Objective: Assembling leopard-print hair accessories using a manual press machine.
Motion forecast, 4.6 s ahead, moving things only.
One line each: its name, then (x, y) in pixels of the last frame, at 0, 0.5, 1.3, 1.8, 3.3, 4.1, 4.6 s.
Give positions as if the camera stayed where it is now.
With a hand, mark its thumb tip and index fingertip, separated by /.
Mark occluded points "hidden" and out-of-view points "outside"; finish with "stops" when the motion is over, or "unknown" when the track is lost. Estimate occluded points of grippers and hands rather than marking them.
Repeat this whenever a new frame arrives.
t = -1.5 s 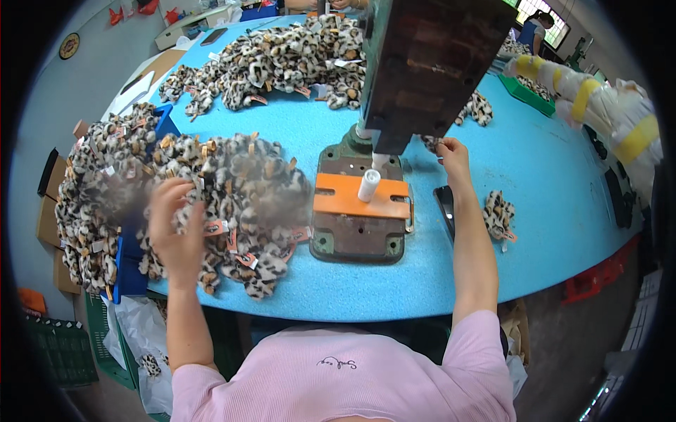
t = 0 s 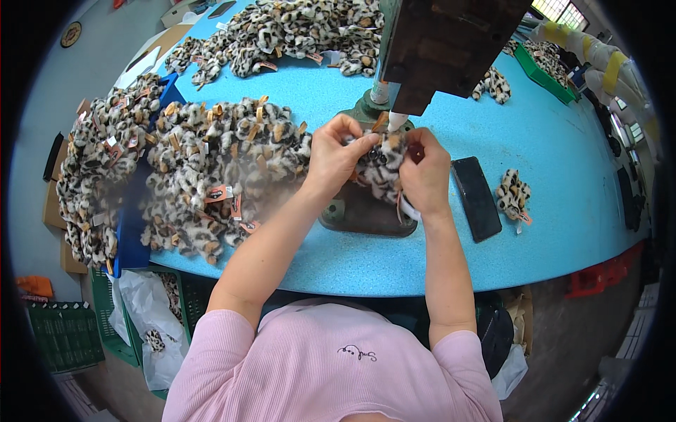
leopard-print plush toy with tag: (382, 167) (379, 166) (378, 167) (379, 166) (384, 203) (383, 155) (381, 160)
left hand: (377, 139)/(361, 139) (374, 128)/(377, 123) (398, 157)/(390, 137) (399, 158)/(392, 140) (359, 182)/(358, 177) (375, 134)/(377, 127) (368, 151)/(376, 139)
right hand: (400, 148)/(402, 144) (393, 152)/(395, 147) (390, 132)/(391, 136) (423, 126)/(418, 124) (405, 184)/(404, 186) (397, 144)/(395, 133) (396, 151)/(392, 141)

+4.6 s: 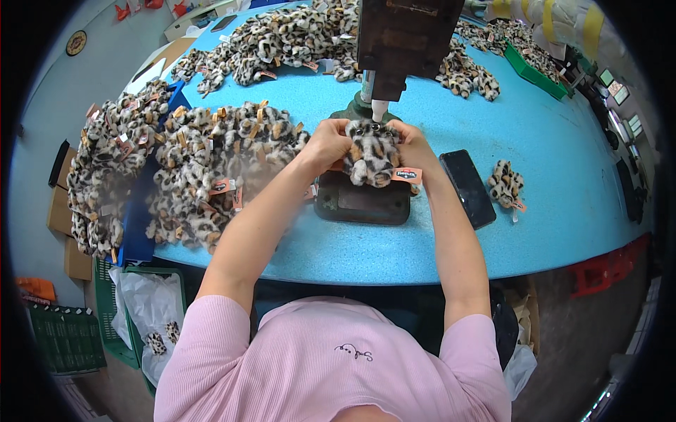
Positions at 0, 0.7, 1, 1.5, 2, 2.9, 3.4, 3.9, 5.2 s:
leopard-print plush toy with tag: (372, 153) (372, 153) (370, 151) (371, 145) (363, 194) (371, 194) (377, 147) (372, 145) (381, 157)
press lever wrapped in white padding and yellow tape: (570, 23) (570, 23) (574, 28) (573, 164) (578, 24) hidden hidden hidden hidden
left hand: (360, 145)/(367, 134) (358, 144)/(366, 140) (355, 144)/(362, 141) (352, 131)/(358, 132) (360, 164)/(362, 160) (350, 169)/(356, 167) (361, 128)/(362, 123) (362, 123)/(364, 119) (365, 142)/(372, 124)
right hand: (386, 145)/(382, 135) (381, 121)/(380, 126) (575, 77)/(561, 58) (495, 119)/(477, 113) (383, 181)/(394, 174) (389, 171)/(394, 170) (394, 125)/(391, 123) (385, 120)/(381, 121) (383, 131)/(381, 127)

